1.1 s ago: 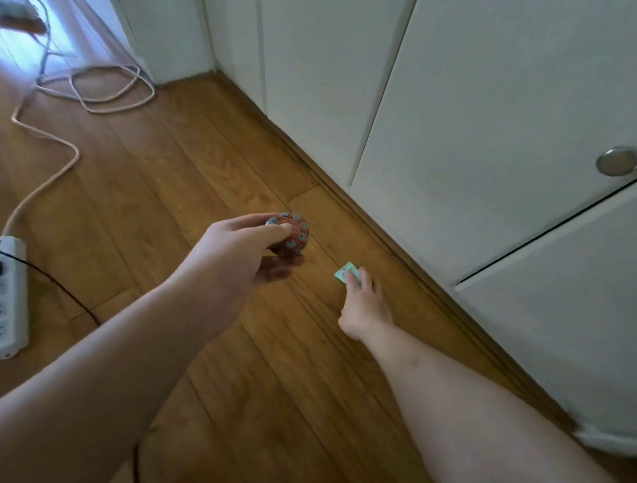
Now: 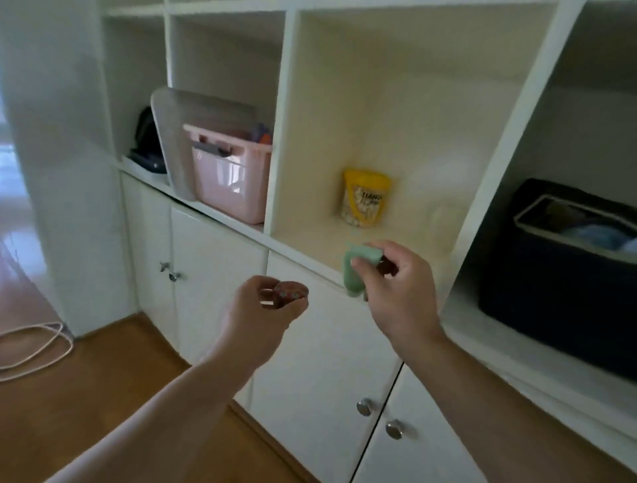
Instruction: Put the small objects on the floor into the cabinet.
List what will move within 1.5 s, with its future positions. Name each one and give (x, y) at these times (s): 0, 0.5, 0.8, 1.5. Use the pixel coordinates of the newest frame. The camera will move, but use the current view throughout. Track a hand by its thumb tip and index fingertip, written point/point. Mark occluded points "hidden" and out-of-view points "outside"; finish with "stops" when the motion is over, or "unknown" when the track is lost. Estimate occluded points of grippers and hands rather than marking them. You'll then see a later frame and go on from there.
small round patterned tin: (290, 294) (339, 243) (343, 235) (344, 242)
light green tube: (358, 268) (379, 242) (379, 238) (375, 236)
left hand: (306, 301)/(285, 286) (352, 249)/(336, 243) (360, 238)/(338, 231) (337, 251)/(326, 237)
right hand: (355, 258)/(356, 251) (373, 265)/(376, 251) (368, 257)/(378, 246) (362, 256)/(374, 252)

